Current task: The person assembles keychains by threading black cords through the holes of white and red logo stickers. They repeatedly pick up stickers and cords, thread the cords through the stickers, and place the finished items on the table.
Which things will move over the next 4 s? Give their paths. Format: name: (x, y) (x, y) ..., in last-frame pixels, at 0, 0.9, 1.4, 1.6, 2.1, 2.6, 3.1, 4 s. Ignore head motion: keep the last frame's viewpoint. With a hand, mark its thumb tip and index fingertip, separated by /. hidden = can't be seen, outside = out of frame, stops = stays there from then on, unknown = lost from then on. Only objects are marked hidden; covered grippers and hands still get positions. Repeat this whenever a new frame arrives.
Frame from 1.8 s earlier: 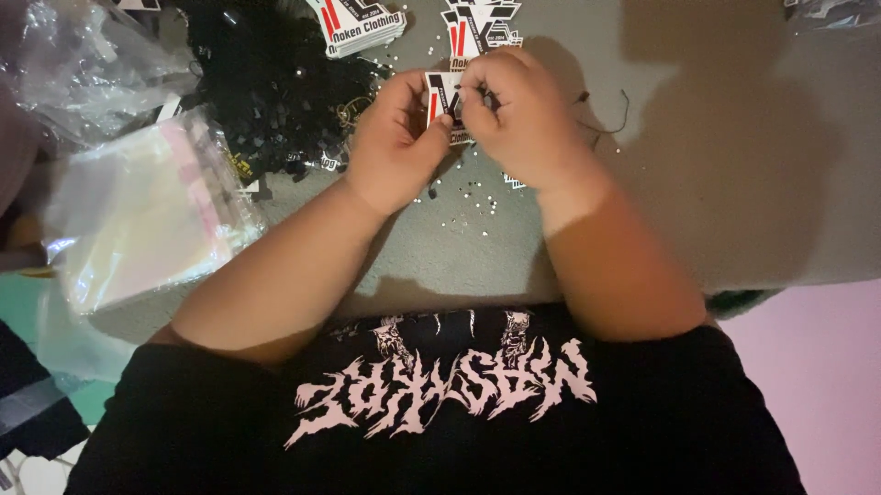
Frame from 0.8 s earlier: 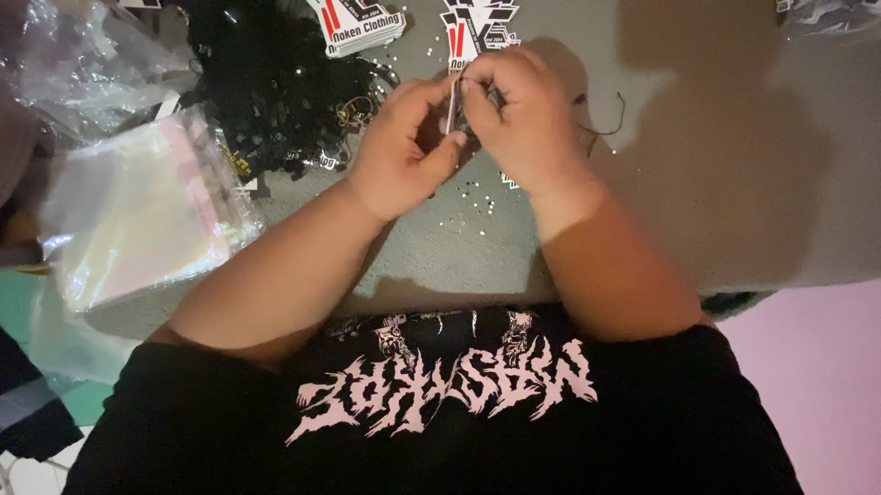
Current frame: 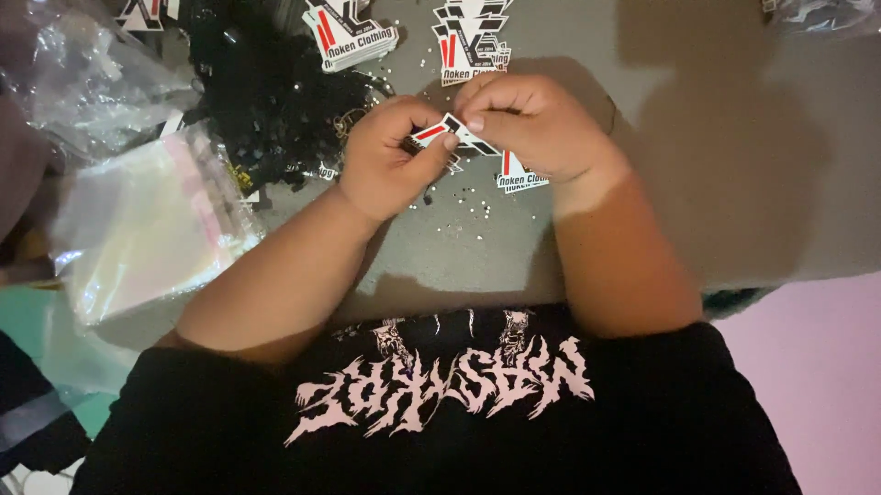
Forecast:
white and red logo sticker: (452, 139) (453, 139) (456, 146) (460, 154) (482, 193) (454, 150) (412, 112) (433, 120)
thin black cord: hidden hidden hidden hidden hidden hidden (451, 115) (477, 116)
left hand: (452, 135)/(447, 137) (451, 135)/(442, 141) (453, 142)/(444, 147) (457, 150)/(445, 153) (474, 185)/(466, 187) (445, 133)/(432, 150) (390, 91)/(398, 93) (419, 97)/(406, 121)
right hand: (465, 122)/(462, 128) (467, 125)/(468, 128) (464, 132)/(472, 141) (460, 117)/(456, 126) (493, 107)/(486, 126) (466, 111)/(459, 116) (464, 117)/(462, 121) (545, 86)/(547, 99)

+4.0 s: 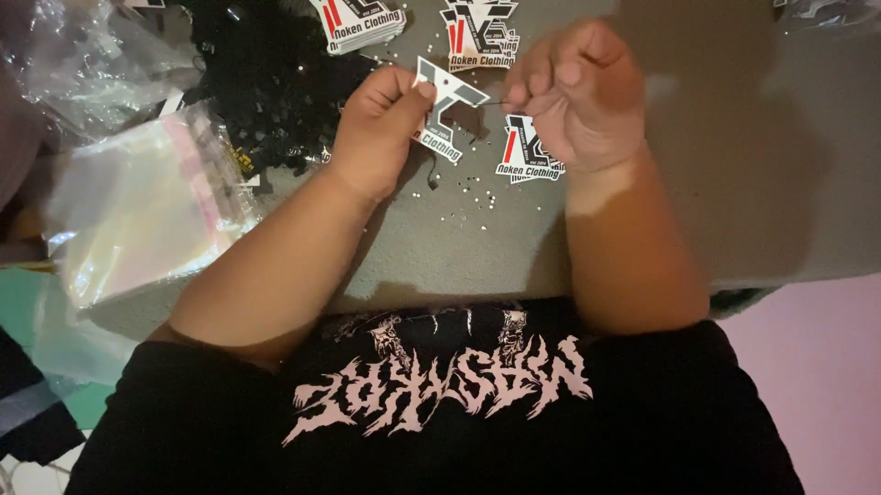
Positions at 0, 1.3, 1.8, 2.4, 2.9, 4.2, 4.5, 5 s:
white and red logo sticker: (442, 111) (462, 151) (446, 119) (457, 129) (467, 135) (489, 144) (558, 125) (556, 146)
thin black cord: (489, 103) hidden hidden hidden hidden hidden (589, 134) hidden
left hand: (429, 88)/(414, 111) (463, 135)/(458, 137) (448, 103)/(445, 101) (456, 110)/(446, 122) (453, 113)/(455, 132) (463, 131)/(464, 145) (453, 168)/(470, 148) (444, 146)/(448, 121)
right hand: (559, 73)/(561, 87) (466, 113)/(466, 122) (492, 99)/(452, 98) (455, 125)/(459, 119) (472, 113)/(470, 121) (508, 114)/(505, 127) (576, 89)/(579, 93) (577, 115)/(564, 120)

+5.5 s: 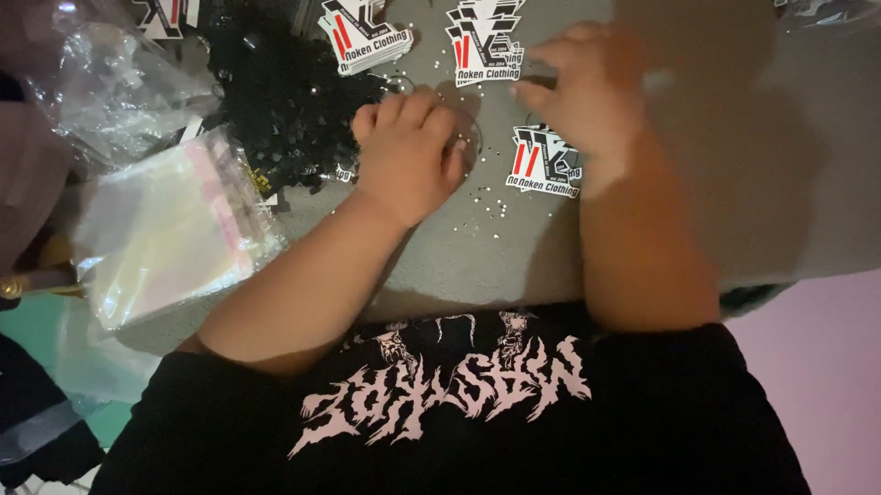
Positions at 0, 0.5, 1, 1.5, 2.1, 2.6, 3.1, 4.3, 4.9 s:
white and red logo sticker: (485, 51) (484, 46) (486, 47) (489, 54) (481, 84) (402, 119) (431, 134) (438, 194) (443, 184)
thin black cord: (475, 138) (475, 138) (475, 138) (475, 138) (475, 138) (475, 138) (477, 127) (492, 182) (474, 157)
left hand: (458, 150)/(449, 126) (454, 150)/(464, 127) (457, 152)/(471, 122) (441, 153)/(441, 103) (428, 124)/(404, 63) (392, 94)/(347, 69) (410, 101)/(402, 109) (463, 146)/(453, 150) (472, 146)/(460, 148)
right hand: (513, 89)/(527, 52) (510, 89)/(515, 85) (510, 86)/(507, 83) (517, 94)/(519, 86) (506, 97)/(499, 102) (482, 149)/(497, 147) (490, 138)/(494, 150) (530, 154)/(522, 128) (474, 158)/(474, 154)

